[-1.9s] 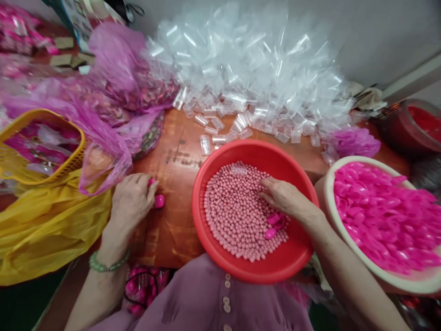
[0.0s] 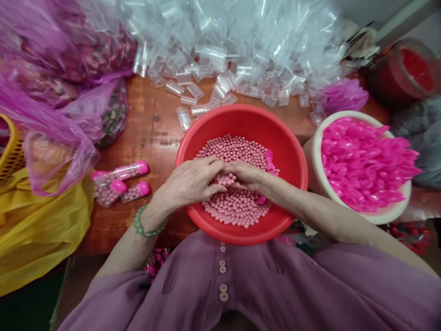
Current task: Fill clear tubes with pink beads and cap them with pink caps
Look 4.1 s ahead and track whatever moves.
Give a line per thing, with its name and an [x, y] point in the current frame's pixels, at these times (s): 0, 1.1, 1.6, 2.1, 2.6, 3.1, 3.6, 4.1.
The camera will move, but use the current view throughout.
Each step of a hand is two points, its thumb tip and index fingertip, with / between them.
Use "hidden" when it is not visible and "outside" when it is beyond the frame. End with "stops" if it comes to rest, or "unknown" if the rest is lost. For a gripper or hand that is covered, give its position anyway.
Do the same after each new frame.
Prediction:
clear plastic tube: [225, 178] [220, 158] [218, 157] [214, 153] [213, 153] [216, 158] stops
pink plastic cap: [269, 158] [262, 148] [251, 151] [228, 159] [244, 147] [243, 140] [235, 151] [234, 141]
left hand: [224, 186]/[220, 176] [230, 166]/[224, 162] [231, 157]/[222, 152] [227, 157]/[219, 154] [228, 157]/[223, 155] [231, 161]/[228, 161] [231, 158]/[229, 158] [232, 164]/[225, 160]
right hand: [216, 172]/[223, 175] [253, 151]/[252, 145] [251, 128]/[250, 136] [236, 154]/[227, 149] [239, 157]/[236, 143] [241, 149]/[242, 136] [235, 155]/[225, 142] [233, 143]/[228, 128]

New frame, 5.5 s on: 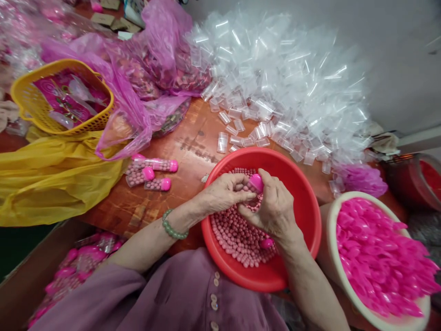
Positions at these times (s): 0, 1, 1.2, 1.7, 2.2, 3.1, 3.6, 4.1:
clear plastic tube: [250, 188] [236, 200] [226, 194] [146, 167] stops
pink plastic cap: [256, 182] [240, 190] [232, 187] [157, 162] stops
clear plastic tube: [223, 143] [223, 143] [223, 143] [223, 143] [220, 131] [255, 188] [238, 188] [242, 209]
clear plastic tube: hidden hidden hidden hidden hidden [332, 178] [266, 198] [250, 207]
left hand: [259, 195]/[254, 192] [245, 177]/[246, 188] [232, 169]/[231, 188] [217, 147]/[207, 143] [221, 137]/[220, 133] [259, 196]/[255, 192] [233, 189]/[231, 193] [232, 213]/[232, 218]
right hand: [240, 198]/[257, 167] [229, 200]/[241, 174] [229, 203]/[235, 176] [239, 193]/[239, 186] [253, 189]/[251, 182] [323, 180]/[301, 161] [274, 197]/[269, 200] [255, 219]/[246, 214]

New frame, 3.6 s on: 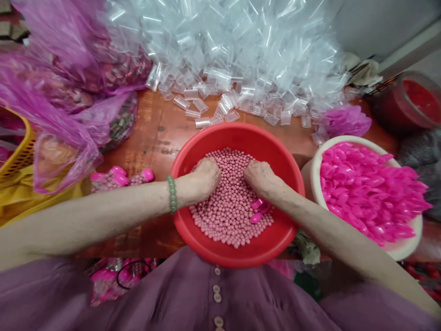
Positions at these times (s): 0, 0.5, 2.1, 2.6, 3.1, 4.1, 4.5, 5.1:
clear plastic tube: [215, 175] [226, 193] [218, 192] [210, 194] [201, 190] [224, 194] [230, 212] [227, 202]
pink plastic cap: hidden hidden hidden hidden [248, 231] [253, 206] [247, 250] [239, 225]
clear plastic tube: [248, 175] [234, 189] hidden hidden hidden hidden hidden hidden
left hand: [208, 178]/[209, 181] [216, 201]/[217, 206] [222, 190]/[232, 181] [210, 190]/[233, 185] [198, 184]/[227, 183] [239, 209]/[233, 193] [248, 227]/[241, 211] [239, 216]/[238, 203]
right hand: [255, 171]/[252, 175] [241, 199]/[231, 197] [226, 193]/[214, 187] [221, 197]/[216, 186] unknown

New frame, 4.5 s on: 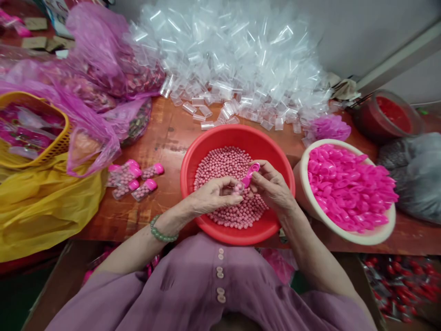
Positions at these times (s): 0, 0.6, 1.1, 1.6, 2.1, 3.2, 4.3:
clear plastic tube: [233, 189] [230, 181] [226, 183] [221, 175] [215, 172] [208, 165] [208, 167]
pink plastic cap: [249, 176] [243, 175] [237, 171] [242, 167] [231, 158] hidden hidden
left hand: [247, 199]/[241, 191] [240, 189]/[239, 184] [228, 183]/[239, 178] [226, 185]/[237, 169] [223, 182]/[229, 161] [199, 175]/[224, 155] [212, 175]/[227, 162]
right hand: [252, 174]/[249, 165] [247, 183]/[246, 180] [244, 178]/[236, 168] [247, 171]/[246, 162] [245, 166]/[242, 155] [231, 205]/[235, 209] [216, 158]/[209, 159]

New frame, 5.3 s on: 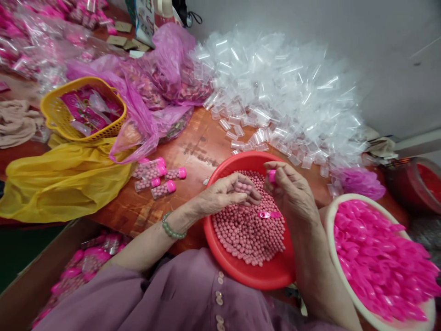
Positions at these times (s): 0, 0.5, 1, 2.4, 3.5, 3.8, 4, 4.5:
clear plastic tube: [243, 188] [239, 185] [235, 185] [243, 193] [229, 188] [184, 179] [161, 175] [157, 185]
pink plastic cap: [271, 176] [247, 179] [242, 177] [245, 183] [232, 175] [189, 170] [166, 167] [166, 181]
left hand: [251, 193]/[253, 185] [256, 194]/[255, 187] [253, 189]/[255, 185] [256, 194]/[250, 195] [228, 160]/[235, 179] unknown
right hand: [275, 168]/[265, 166] [245, 174]/[246, 170] [247, 180]/[241, 170] [235, 198]/[242, 175] [246, 197]/[248, 168] [252, 210]/[251, 194] [245, 211]/[240, 204] [252, 207]/[247, 200]

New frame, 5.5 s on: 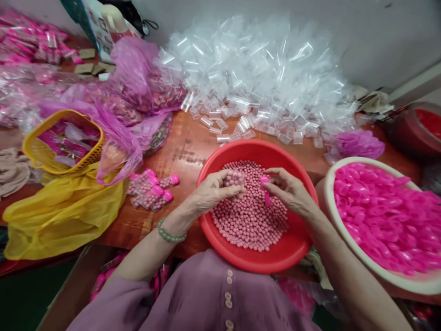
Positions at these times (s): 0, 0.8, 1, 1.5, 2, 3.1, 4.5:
clear plastic tube: [234, 179] [239, 186] [236, 186] [239, 187] [246, 187] [244, 186] [240, 198]
pink plastic cap: [265, 182] [274, 186] [262, 193] [256, 194] [278, 183] [252, 173] [242, 185]
left hand: [248, 189]/[243, 179] [261, 193]/[245, 187] [257, 192]/[246, 190] [261, 197]/[249, 192] [258, 200]/[258, 195] [257, 197]/[253, 195] [242, 171]/[245, 187]
right hand: [262, 184]/[262, 179] [277, 187]/[281, 180] [267, 194]/[268, 186] [252, 203]/[250, 186] [276, 187]/[283, 179] [250, 174]/[252, 164] [230, 204]/[234, 176]

